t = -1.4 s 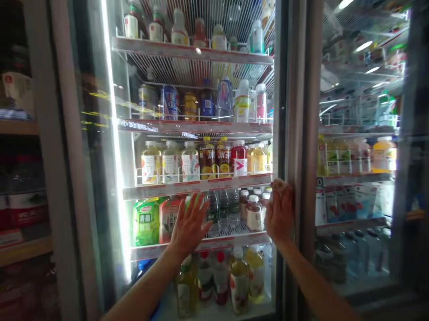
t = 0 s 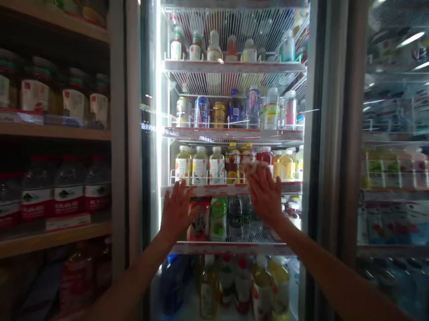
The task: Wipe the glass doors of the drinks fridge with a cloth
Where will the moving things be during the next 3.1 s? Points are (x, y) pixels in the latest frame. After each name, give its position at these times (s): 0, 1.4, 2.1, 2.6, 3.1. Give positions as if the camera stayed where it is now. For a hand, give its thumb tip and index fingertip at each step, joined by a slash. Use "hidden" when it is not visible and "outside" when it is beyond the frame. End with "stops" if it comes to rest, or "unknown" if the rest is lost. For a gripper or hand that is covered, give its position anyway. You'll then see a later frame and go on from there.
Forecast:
small pale cleaning cloth: (256, 169) (293, 110) (287, 89) (251, 110) (235, 107)
left hand: (198, 208)/(193, 188) (207, 159)/(204, 141) (203, 141)/(200, 124) (202, 132)/(199, 114) (253, 117)/(244, 102)
right hand: (249, 200)/(242, 184) (280, 137)/(282, 122) (271, 118)/(274, 101) (261, 122)/(258, 109) (251, 134)/(249, 116)

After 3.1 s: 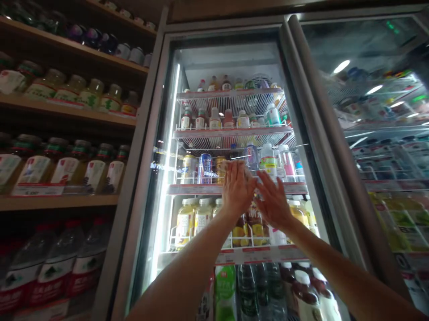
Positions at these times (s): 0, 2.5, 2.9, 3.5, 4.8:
small pale cleaning cloth: (237, 168) (178, 184) (204, 189) (171, 203) (228, 306)
left hand: (255, 178)/(244, 163) (204, 199)/(198, 184) (218, 210)/(214, 191) (208, 222)/(202, 202) outside/(232, 316)

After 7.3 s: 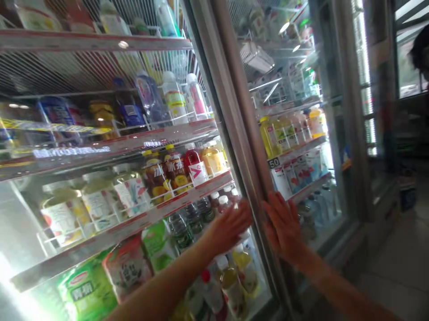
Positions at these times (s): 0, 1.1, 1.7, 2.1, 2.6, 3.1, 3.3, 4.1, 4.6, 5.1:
small pale cleaning cloth: (241, 207) (137, 77) outside outside outside (76, 151) outside outside (101, 230) outside
left hand: (244, 233)/(253, 215) (182, 120)/(178, 97) (85, 106)/(64, 76) (64, 116)/(44, 89) (30, 144)/outside (82, 175)/(57, 146) (55, 182)/(6, 154) (50, 231)/outside (110, 251)/(94, 235) (62, 276)/(18, 270)
right hand: (267, 221)/(264, 202) (221, 163)/(217, 137) (182, 123)/(181, 105) (180, 122)/(179, 104) (152, 130)/(149, 111) (145, 140)/(137, 119) (146, 151)/(138, 132) (131, 202)/(120, 182) (140, 225)/(131, 206) (153, 229)/(142, 212)

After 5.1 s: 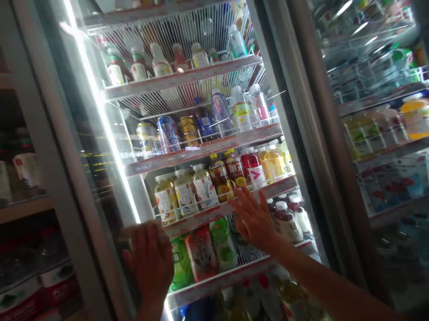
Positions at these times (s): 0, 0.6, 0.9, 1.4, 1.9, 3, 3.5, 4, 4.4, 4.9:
small pale cleaning cloth: (137, 232) (183, 226) (165, 225) (163, 206) (193, 195) (278, 161) (234, 187) (259, 190) (286, 188) (288, 196)
left hand: (176, 239)/(164, 227) (182, 245)/(178, 232) (179, 242)/(171, 228) (192, 223)/(184, 206) (196, 233)/(176, 215) unknown
right hand: (235, 218)/(227, 202) (238, 220)/(231, 202) (237, 222)/(232, 201) (250, 219)/(242, 200) (193, 223)/(189, 202) (264, 188)/(268, 167) (246, 202)/(243, 182) (259, 213)/(258, 196) (270, 217)/(273, 200) (272, 225)/(272, 207)

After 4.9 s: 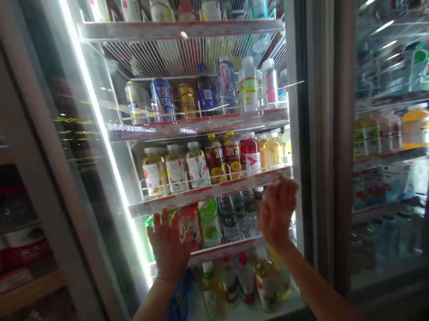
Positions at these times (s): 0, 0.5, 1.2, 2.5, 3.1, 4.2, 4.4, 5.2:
small pale cleaning cloth: (283, 184) (246, 217) (212, 228) (248, 166) (291, 83) (238, 49) (284, 18) outside
left hand: (186, 229)/(178, 215) (186, 230)/(178, 215) (183, 236)/(178, 221) (154, 217)/(136, 200) (169, 157)/(154, 133) (148, 123)/(129, 99) (150, 122)/(135, 96) (87, 113)/(69, 93)
right hand: (261, 210)/(265, 192) (260, 230)/(256, 216) (230, 230)/(215, 218) (253, 181)/(249, 162) (259, 125)/(264, 96) (238, 80)/(236, 58) (250, 57)/(255, 35) (159, 46)/(150, 13)

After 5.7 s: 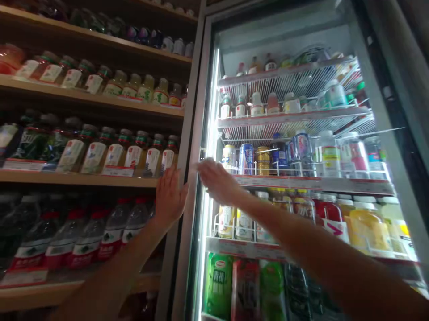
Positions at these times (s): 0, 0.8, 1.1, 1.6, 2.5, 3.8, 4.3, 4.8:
small pale cleaning cloth: (204, 165) (249, 239) (291, 226) outside outside (354, 189) (351, 196) (320, 216)
left hand: (187, 185)/(181, 170) (211, 273)/(209, 250) (239, 293)/(238, 267) outside/(257, 293) (271, 317)/(276, 290) (236, 292)/(241, 304) (244, 298)/(249, 309) (245, 296)/(249, 307)
right hand: (210, 195)/(201, 180) (258, 276)/(243, 255) (289, 291)/(276, 265) outside outside (330, 232)/(332, 206) (329, 228)/(333, 203) (321, 255)/(315, 228)

